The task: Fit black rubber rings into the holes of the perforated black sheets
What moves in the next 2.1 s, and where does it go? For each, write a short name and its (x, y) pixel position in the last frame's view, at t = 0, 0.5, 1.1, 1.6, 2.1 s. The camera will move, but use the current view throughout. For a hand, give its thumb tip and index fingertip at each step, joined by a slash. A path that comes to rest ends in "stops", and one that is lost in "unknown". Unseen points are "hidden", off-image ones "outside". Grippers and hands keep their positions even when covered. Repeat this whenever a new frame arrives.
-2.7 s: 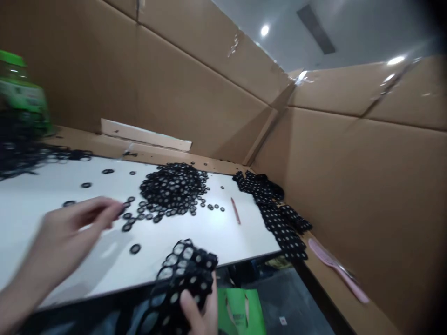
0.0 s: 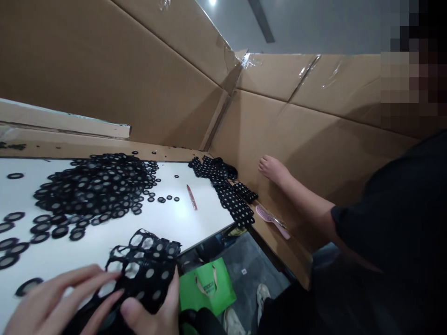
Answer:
perforated black rubber sheet: hidden (141, 273) (159, 267) (138, 269) (132, 277)

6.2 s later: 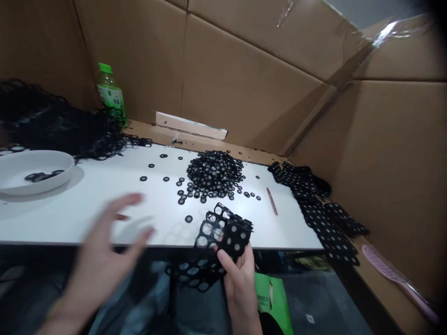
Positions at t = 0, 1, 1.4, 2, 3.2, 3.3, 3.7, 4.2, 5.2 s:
perforated black rubber sheet: (220, 242) (225, 238) (238, 238) (239, 242) (216, 270) (216, 271) (231, 260) (250, 148) (243, 136)
left hand: (147, 220)/(138, 197) (215, 252)/(217, 247) (219, 250)/(227, 250) (222, 251)/(213, 238) (214, 278)/(216, 268) (215, 273)/(218, 267) (177, 180)/(179, 182) (220, 155)/(223, 155) (218, 96)/(217, 106)
right hand: (221, 249)/(237, 229) (223, 251)/(249, 231) (225, 252)/(252, 233) (241, 264)/(251, 261) (215, 272)/(216, 275) (215, 273)/(216, 275) (244, 246)/(241, 243) (276, 120)/(276, 123) (254, 107)/(260, 101)

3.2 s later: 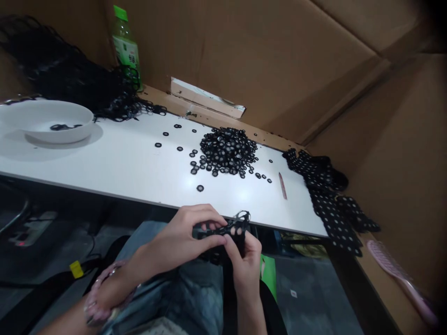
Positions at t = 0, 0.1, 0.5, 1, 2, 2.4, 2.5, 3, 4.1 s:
perforated black rubber sheet: (227, 233) (226, 233) (242, 227) (282, 114) (276, 99) (266, 111) (268, 112) (271, 101) (271, 101)
left hand: (226, 238)/(228, 231) (227, 234)/(229, 230) (196, 142)/(198, 146) (239, 129)/(242, 130) (251, 48)/(247, 64) (252, 76)/(252, 83) (255, 48)/(255, 50) (278, 69)/(276, 77) (242, 109)/(237, 113)
right hand: (226, 234)/(225, 238) (225, 235)/(225, 237) (256, 216)/(252, 214) (324, 79)/(319, 87) (298, 61)/(306, 54) (292, 64)/(298, 63) (291, 63)/(298, 63) (274, 79)/(288, 58) (280, 81)/(296, 62)

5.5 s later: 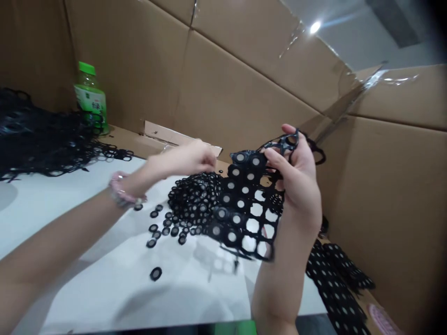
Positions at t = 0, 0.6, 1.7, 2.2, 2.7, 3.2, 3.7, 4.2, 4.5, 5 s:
perforated black rubber sheet: (250, 200) (237, 185) (248, 169) (227, 179) (234, 178) (237, 175) (267, 178) (245, 170) (240, 171) (234, 156)
left hand: (212, 169)/(210, 173) (236, 155)/(234, 151) (215, 176)/(208, 178) (233, 147)/(231, 151) (239, 153)/(236, 147) (237, 146)/(238, 149) (203, 111)/(201, 128) (214, 180)/(217, 182) (219, 168)/(221, 170) (237, 145)/(232, 133)
right hand: (267, 150)/(283, 127) (242, 153)/(262, 126) (265, 147)/(277, 128) (241, 153)/(261, 126) (240, 148)/(257, 126) (238, 150)/(255, 124) (266, 150)/(278, 119) (250, 158)/(263, 128) (246, 162)/(261, 127) (237, 154)/(256, 126)

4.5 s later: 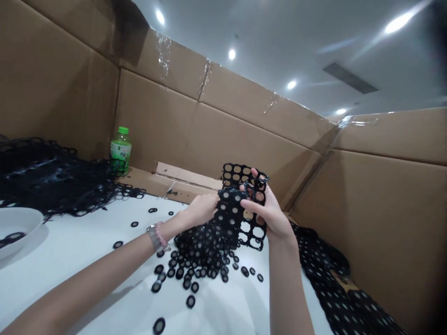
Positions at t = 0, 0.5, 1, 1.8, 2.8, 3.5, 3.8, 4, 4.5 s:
perforated black rubber sheet: (239, 207) (233, 195) (235, 204) (242, 203) (236, 194) (234, 198) (234, 193) (236, 193) (244, 182)
left hand: (222, 203)/(224, 205) (234, 187)/(231, 177) (236, 191)/(235, 198) (216, 211)/(212, 214) (233, 190)/(217, 198) (232, 191)/(221, 206) (235, 195)/(224, 205) (232, 193)/(226, 206) (228, 179)/(221, 201)
right hand: (242, 200)/(253, 169) (235, 194)/(249, 170) (234, 199)/(249, 166) (245, 193)/(252, 176) (227, 194)/(245, 168) (233, 195)/(239, 172) (234, 190)/(243, 168) (232, 190)/(243, 168) (241, 184)/(264, 161)

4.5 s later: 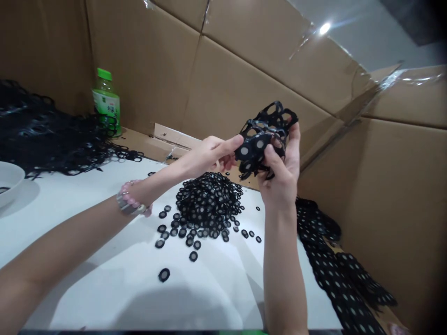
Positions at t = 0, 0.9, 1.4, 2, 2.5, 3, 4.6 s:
perforated black rubber sheet: (264, 141) (229, 299) hidden outside outside outside outside
left hand: (244, 135)/(230, 165) (273, 283)/(290, 259) unknown

